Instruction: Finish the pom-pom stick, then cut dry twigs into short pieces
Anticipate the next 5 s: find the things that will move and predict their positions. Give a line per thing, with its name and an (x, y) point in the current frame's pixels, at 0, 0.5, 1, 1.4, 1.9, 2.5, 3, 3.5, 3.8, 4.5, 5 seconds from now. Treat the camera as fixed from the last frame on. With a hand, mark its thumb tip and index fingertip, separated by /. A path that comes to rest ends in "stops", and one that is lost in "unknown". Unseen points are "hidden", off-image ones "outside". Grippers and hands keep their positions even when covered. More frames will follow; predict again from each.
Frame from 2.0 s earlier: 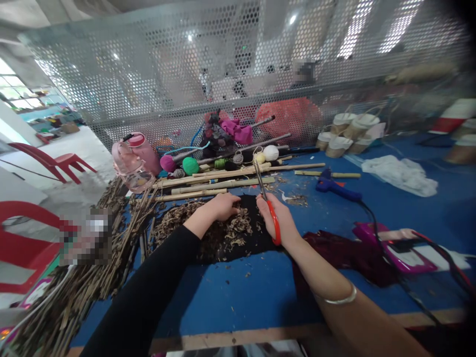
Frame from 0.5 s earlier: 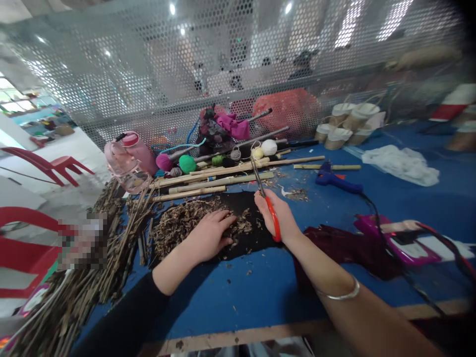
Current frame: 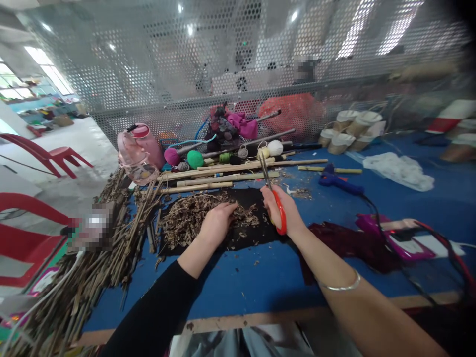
scissors with red and yellow handles: (272, 193) (300, 232) (272, 235) (264, 228) (283, 234) (257, 230) (276, 243) (315, 240) (315, 241) (274, 237) (284, 248)
left hand: (233, 215)/(239, 206) (234, 211)/(227, 193) (235, 220)/(237, 211) (232, 218)/(235, 220) (222, 230)/(222, 209) (222, 224)/(231, 223) (222, 220)/(227, 210) (253, 206)/(259, 207) (233, 225)/(244, 211) (234, 226)/(235, 208) (230, 216)/(230, 203)
right hand: (262, 189)/(260, 193) (287, 203)/(281, 235) (258, 208)/(259, 244) (248, 210)/(255, 236) (267, 211)/(272, 243) (242, 206)/(247, 239) (257, 218)/(264, 249) (304, 212)/(292, 241) (302, 216)/(297, 249) (257, 211)/(262, 246) (267, 215)/(269, 256)

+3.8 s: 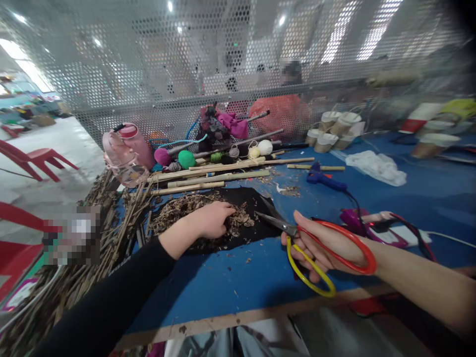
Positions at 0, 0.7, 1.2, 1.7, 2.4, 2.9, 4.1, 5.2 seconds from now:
scissors with red and yellow handles: (303, 237) (264, 235) (274, 244) (249, 228) (271, 235) (256, 238) (270, 240) (253, 238)
left hand: (225, 225)/(236, 210) (226, 226)/(227, 208) (221, 216)/(222, 203) (221, 219)/(226, 217) (212, 214)/(209, 204) (216, 227)/(218, 215) (213, 219)/(217, 220) (219, 220)/(222, 217)
right hand: (290, 213)/(286, 245) (247, 210)/(253, 244) (257, 213)/(260, 254) (237, 205)/(239, 237) (255, 209)/(258, 241) (242, 211)/(244, 250) (256, 230)/(259, 250) (238, 221)/(246, 246)

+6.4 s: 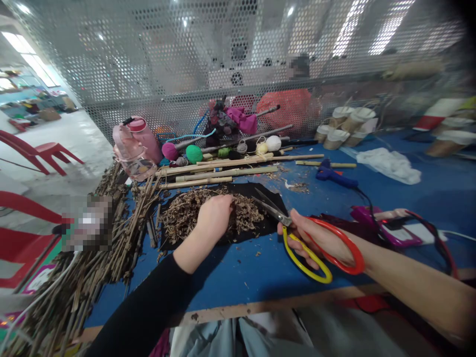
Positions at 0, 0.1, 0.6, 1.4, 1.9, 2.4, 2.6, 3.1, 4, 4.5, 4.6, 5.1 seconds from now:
scissors with red and yellow handles: (298, 230) (299, 230) (303, 225) (288, 231) (287, 232) (297, 227) (294, 220) (274, 185) (276, 186) (275, 188) stops
left hand: (227, 208)/(230, 205) (231, 205)/(235, 202) (248, 213)/(243, 205) (237, 216)/(233, 216) (226, 215)/(229, 208) (262, 261)/(258, 250) (255, 247)/(255, 253) (250, 229)/(250, 234) (253, 203)/(252, 207) (238, 214)/(230, 197) (236, 218)/(231, 199) (236, 204)/(232, 191)
right hand: (287, 209)/(280, 233) (289, 208)/(282, 232) (295, 204)/(284, 227) (277, 212)/(272, 235) (276, 212)/(272, 235) (286, 209)/(280, 230) (285, 199)/(276, 220) (280, 169)/(263, 184) (276, 175)/(267, 188) (273, 177)/(265, 189) stops

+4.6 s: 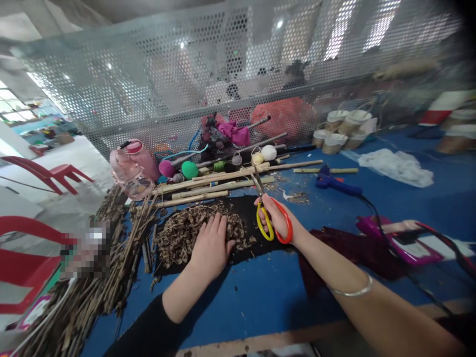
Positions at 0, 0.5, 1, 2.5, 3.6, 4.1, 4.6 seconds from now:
scissors with red and yellow handles: (266, 205) (266, 205) (267, 205) (275, 197) (271, 200) (281, 236) (252, 241)
left hand: (231, 236)/(226, 216) (228, 223)/(224, 208) (219, 206)/(220, 206) (244, 223)/(243, 218) (215, 218)/(220, 213) (227, 230)/(223, 218) (221, 232)/(227, 229)
right hand: (261, 194)/(257, 205) (262, 195)/(257, 206) (260, 196)/(258, 206) (273, 186)/(266, 197) (268, 194)/(261, 199) (271, 209)/(265, 238) (235, 216)/(245, 250)

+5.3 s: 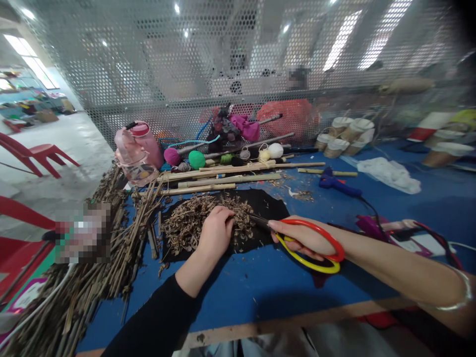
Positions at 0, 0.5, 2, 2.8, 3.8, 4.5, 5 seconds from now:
scissors with red and yellow handles: (289, 237) (283, 243) (273, 240) (274, 247) (301, 238) (275, 234) (290, 237)
left hand: (232, 219)/(237, 216) (240, 219)/(241, 211) (236, 217)/(242, 216) (234, 220)/(238, 225) (240, 221)/(248, 216) (236, 219)/(245, 216) (235, 207)/(236, 191)
right hand: (267, 220)/(276, 242) (267, 224)/(269, 246) (260, 218)/(259, 243) (253, 226)/(260, 248) (289, 213)/(287, 239) (263, 212)/(264, 240) (276, 214)/(277, 240)

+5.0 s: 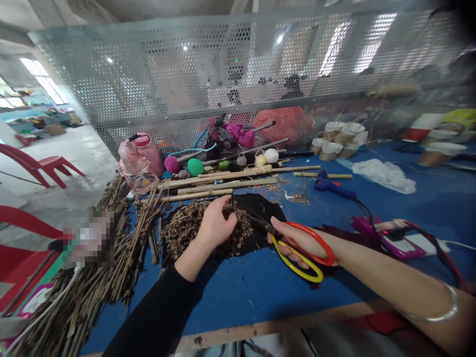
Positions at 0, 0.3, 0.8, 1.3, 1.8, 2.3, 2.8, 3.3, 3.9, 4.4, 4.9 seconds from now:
scissors with red and yellow handles: (282, 238) (292, 234) (293, 235) (294, 236) (293, 235) (293, 233) (292, 235) (294, 235) (292, 237) (280, 242) (292, 254)
left hand: (231, 211)/(231, 196) (238, 204)/(237, 207) (239, 233)/(237, 201) (255, 223)/(243, 213) (253, 220)/(248, 217) (256, 215)/(255, 216) (234, 214)/(236, 210) (251, 212)/(248, 205) (235, 230)/(232, 215) (235, 221)/(234, 209) (234, 228)/(228, 207)
right hand: (269, 216)/(271, 241) (281, 214)/(281, 236) (281, 217)/(282, 238) (281, 217)/(283, 238) (281, 215)/(282, 239) (283, 214)/(283, 238) (280, 216)/(282, 240) (282, 216)/(282, 239) (280, 217)/(281, 240) (267, 221)/(269, 244) (273, 225)/(276, 258)

